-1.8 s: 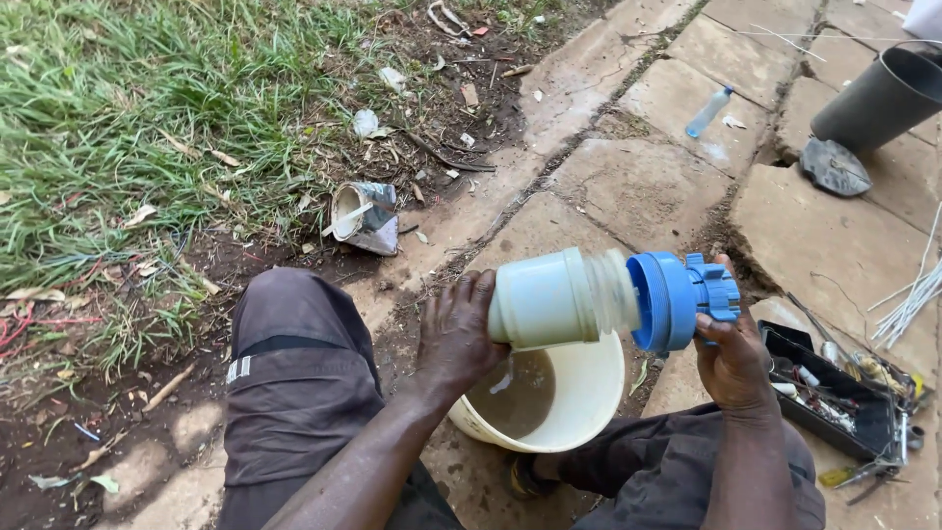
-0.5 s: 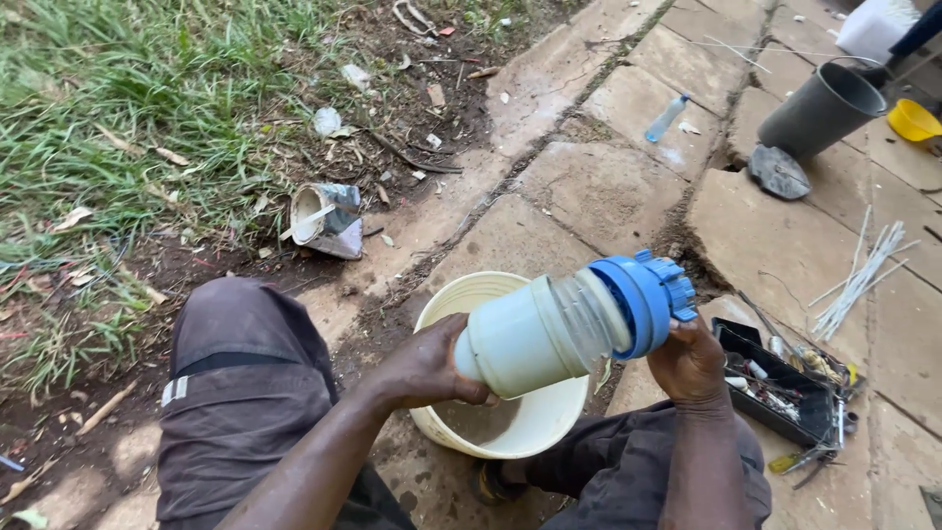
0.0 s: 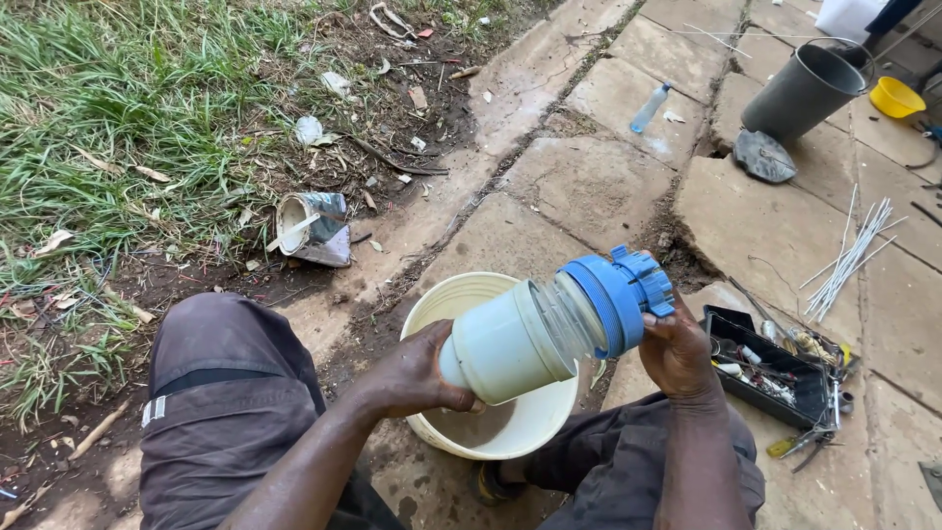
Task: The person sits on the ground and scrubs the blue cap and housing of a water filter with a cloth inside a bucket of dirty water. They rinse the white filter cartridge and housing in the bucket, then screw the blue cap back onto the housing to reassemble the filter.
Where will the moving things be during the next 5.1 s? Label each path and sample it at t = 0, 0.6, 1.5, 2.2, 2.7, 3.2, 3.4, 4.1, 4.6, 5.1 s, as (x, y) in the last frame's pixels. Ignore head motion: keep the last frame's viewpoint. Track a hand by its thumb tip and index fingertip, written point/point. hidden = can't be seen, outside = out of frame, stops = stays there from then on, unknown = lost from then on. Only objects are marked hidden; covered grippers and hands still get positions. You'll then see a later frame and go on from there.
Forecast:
white plastic filter housing: (505, 346) (503, 353) (489, 385) (474, 392) (473, 376) (471, 385) (464, 387) (469, 384) (461, 376) (463, 364)
blue filter cap: (615, 299) (591, 310) (560, 342) (552, 341) (537, 345) (547, 354) (545, 357) (541, 375) (533, 377) (533, 361)
left hand: (476, 415)/(472, 342) (475, 420)/(468, 348) (455, 435)/(462, 353) (460, 400)/(455, 340) (474, 416)/(446, 341) (460, 413)/(457, 343) (450, 412)/(449, 347) (459, 435)/(446, 336) (447, 431)/(450, 325) (450, 425)/(447, 319)
right hand: (643, 321)/(646, 261) (621, 336)/(623, 251) (583, 365)/(582, 287) (576, 366)/(568, 287) (547, 329)/(559, 306) (561, 393)/(556, 305) (563, 401)/(555, 307) (548, 350)/(554, 365) (587, 337)/(567, 399) (567, 348)/(562, 345)

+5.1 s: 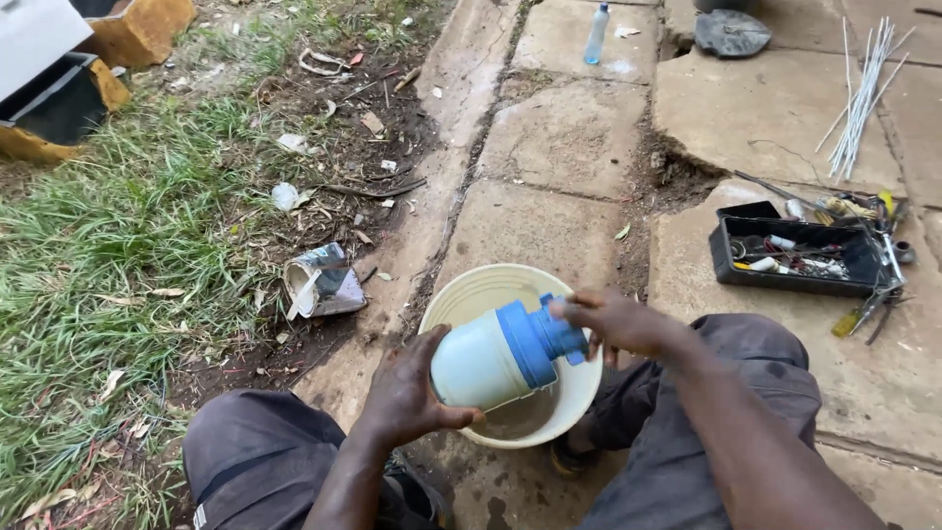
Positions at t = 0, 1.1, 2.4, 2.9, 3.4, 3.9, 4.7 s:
left hand: (483, 425)/(447, 329) (473, 422)/(445, 334) (476, 416)/(443, 332) (472, 408)/(449, 331) (475, 413)/(453, 333) (480, 401)/(451, 330) (465, 400)/(448, 337)
right hand: (560, 315)/(563, 310) (550, 299)/(573, 336) (545, 294)/(561, 335) (544, 300)/(566, 340) (558, 290)/(576, 342) (550, 326)/(550, 280) (554, 347)/(552, 276)

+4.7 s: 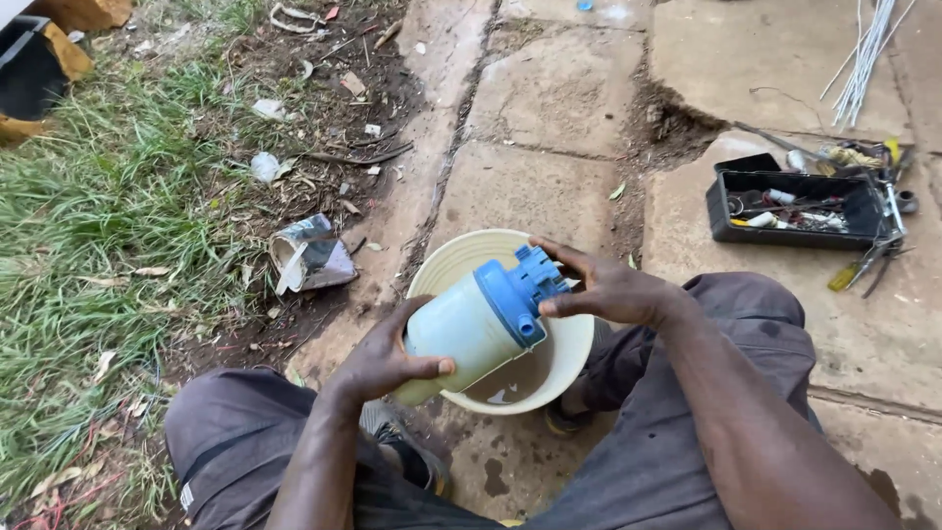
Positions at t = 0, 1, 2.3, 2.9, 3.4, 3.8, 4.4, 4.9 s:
left hand: (456, 372)/(436, 309) (468, 382)/(438, 298) (466, 379)/(437, 301) (460, 379)/(441, 306) (462, 379)/(436, 302) (468, 387)/(431, 305) (469, 387)/(438, 303) (468, 378)/(437, 300)
right hand: (544, 314)/(540, 241) (544, 287)/(561, 248) (538, 278)/(544, 241) (534, 304)/(531, 245) (521, 294)/(517, 242) (527, 294)/(533, 254) (531, 293)/(534, 246) (542, 290)/(536, 236)

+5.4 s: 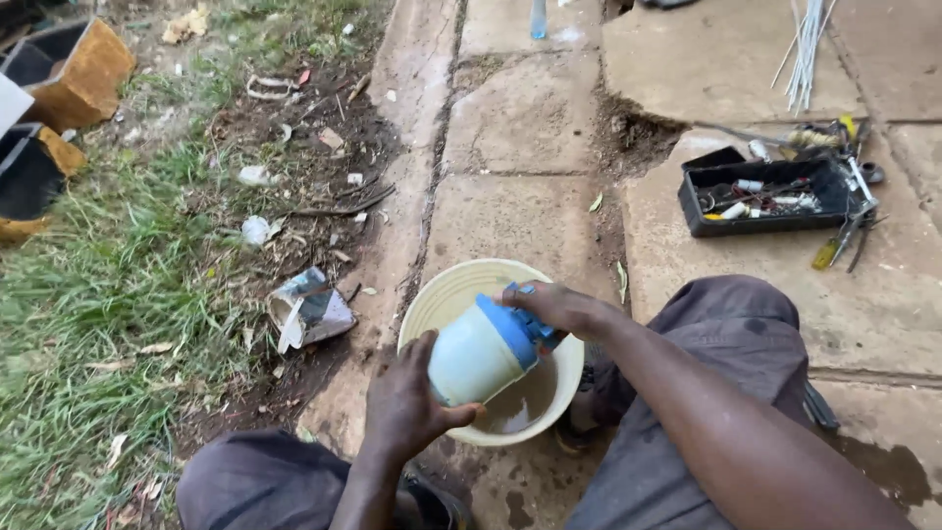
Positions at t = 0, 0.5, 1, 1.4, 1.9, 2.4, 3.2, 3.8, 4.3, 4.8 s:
white plastic filter housing: (473, 358) (457, 362) (461, 367) (468, 368) (453, 388) (463, 375) (430, 380) (437, 364) (442, 354) (436, 344)
blue filter cap: (517, 324) (508, 317) (517, 322) (526, 339) (503, 325) (505, 317) (485, 334) (504, 317) (513, 302) (511, 295)
left hand: (478, 411)/(429, 329) (460, 407)/(427, 327) (459, 409)/(435, 332) (467, 422)/(435, 337) (433, 398)/(442, 346) (455, 401)/(445, 346) (331, 358)/(398, 345) (321, 343)/(396, 328) (311, 348)/(393, 328) (303, 332)/(381, 320)
right hand: (504, 296)/(511, 299) (527, 332)/(518, 272) (535, 335)/(516, 261) (508, 303)/(528, 315) (507, 335)/(494, 261) (497, 305)/(501, 267) (485, 319)/(484, 293) (506, 294)/(497, 276) (521, 279)/(506, 261) (500, 274)/(503, 244)

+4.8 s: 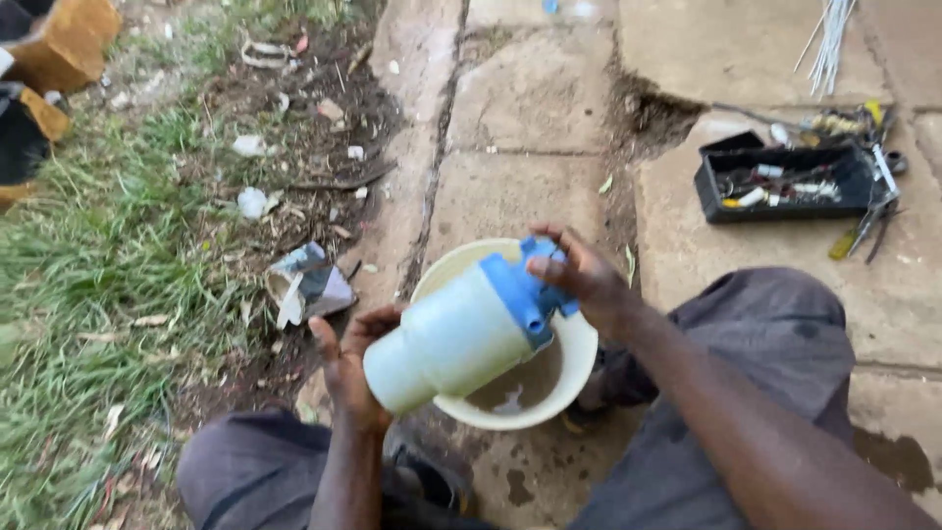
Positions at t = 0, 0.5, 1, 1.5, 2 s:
white plastic filter housing: (447, 340) (436, 347) (433, 358) (439, 365) (445, 372)
blue filter cap: (525, 290) (513, 298) (510, 305) (476, 326) (458, 342)
left hand: (310, 326)/(389, 314) (309, 329)/(388, 313) (317, 345)/(388, 325) (365, 327)/(374, 316) (500, 392)/(437, 297)
right hand: (517, 269)/(517, 238) (509, 277)/(517, 232) (513, 290)/(510, 238) (450, 378)/(495, 225) (443, 396)/(450, 267)

